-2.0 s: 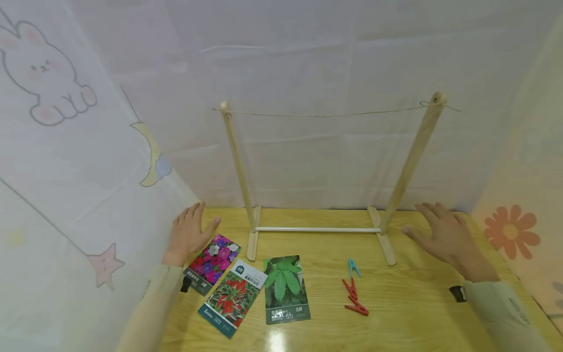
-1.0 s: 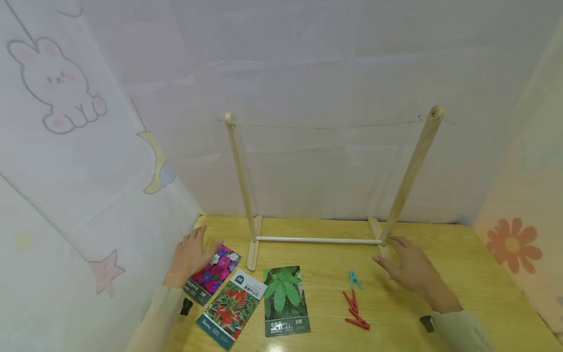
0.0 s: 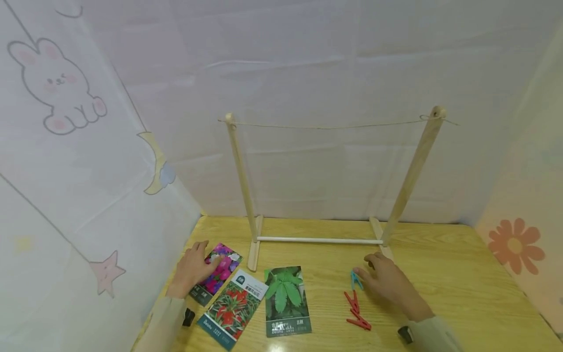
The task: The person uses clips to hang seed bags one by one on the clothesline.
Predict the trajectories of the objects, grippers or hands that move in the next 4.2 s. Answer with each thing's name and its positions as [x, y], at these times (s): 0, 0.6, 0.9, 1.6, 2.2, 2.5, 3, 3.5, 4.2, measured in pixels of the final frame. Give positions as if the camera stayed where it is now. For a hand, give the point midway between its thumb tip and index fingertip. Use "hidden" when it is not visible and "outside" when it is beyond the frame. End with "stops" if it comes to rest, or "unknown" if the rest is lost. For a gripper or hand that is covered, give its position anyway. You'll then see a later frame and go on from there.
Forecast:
pink and purple flower seed packet: [215, 274] [216, 273] [215, 274] [214, 274] [211, 275] [208, 273] [209, 264] [210, 257] [215, 251]
light blue clothespin: [356, 281] [354, 278] [356, 277] [358, 280] [355, 273] [353, 268] [351, 260] [353, 257] [349, 248]
left hand: [219, 250] [220, 260] [220, 260] [215, 257] [210, 256] [208, 253] [206, 247] [207, 241] [211, 236]
right hand: [366, 266] [361, 280] [359, 282] [363, 288] [364, 278] [366, 273] [362, 264] [361, 257] [356, 247]

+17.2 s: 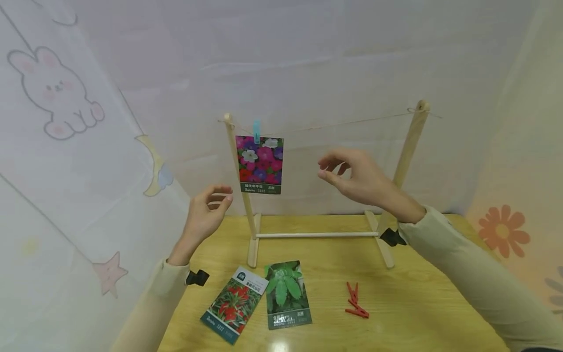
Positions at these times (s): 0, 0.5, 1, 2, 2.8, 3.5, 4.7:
left hand: [236, 194] [234, 204] [237, 215] [238, 232] [239, 249] [240, 264] [245, 282]
right hand: [325, 171] [344, 193] [360, 206] [365, 230] [364, 246] [365, 254] [358, 277]

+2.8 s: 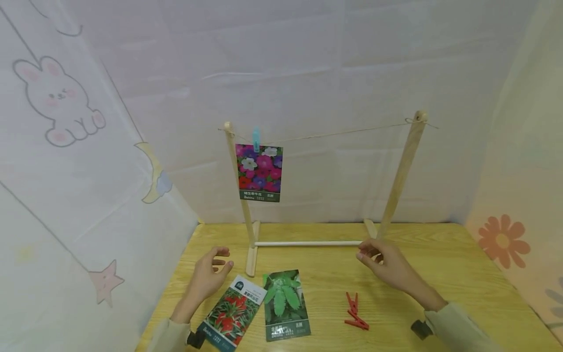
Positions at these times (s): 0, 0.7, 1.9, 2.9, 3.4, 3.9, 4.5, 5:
red clothespin: [353, 304] [353, 304] [353, 304] [352, 303] [354, 300] [354, 297] [356, 285] [357, 283]
left hand: [237, 258] [238, 274] [242, 292] [240, 290] [233, 290] [232, 295] [232, 292] [231, 288]
right hand: [364, 255] [365, 263] [357, 288] [356, 301] [358, 303] [359, 302] [357, 291] [359, 282]

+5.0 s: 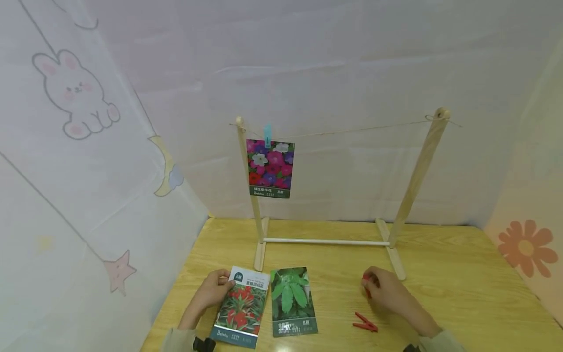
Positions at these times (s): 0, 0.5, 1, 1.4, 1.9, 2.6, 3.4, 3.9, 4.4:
red flower seed packet: [241, 306] [242, 298] [246, 288] [248, 280] [259, 275] [270, 269] [279, 259] [285, 252] [293, 244]
red clothespin: [367, 286] [368, 278] [366, 271] [366, 265] [364, 258] [361, 249] [361, 236] [360, 226] [360, 219]
left hand: [239, 283] [237, 275] [242, 265] [244, 257] [254, 253] [265, 247] [273, 238] [279, 233] [283, 224]
right hand: [368, 283] [370, 275] [370, 267] [370, 263] [368, 255] [366, 246] [366, 233] [364, 224] [364, 216]

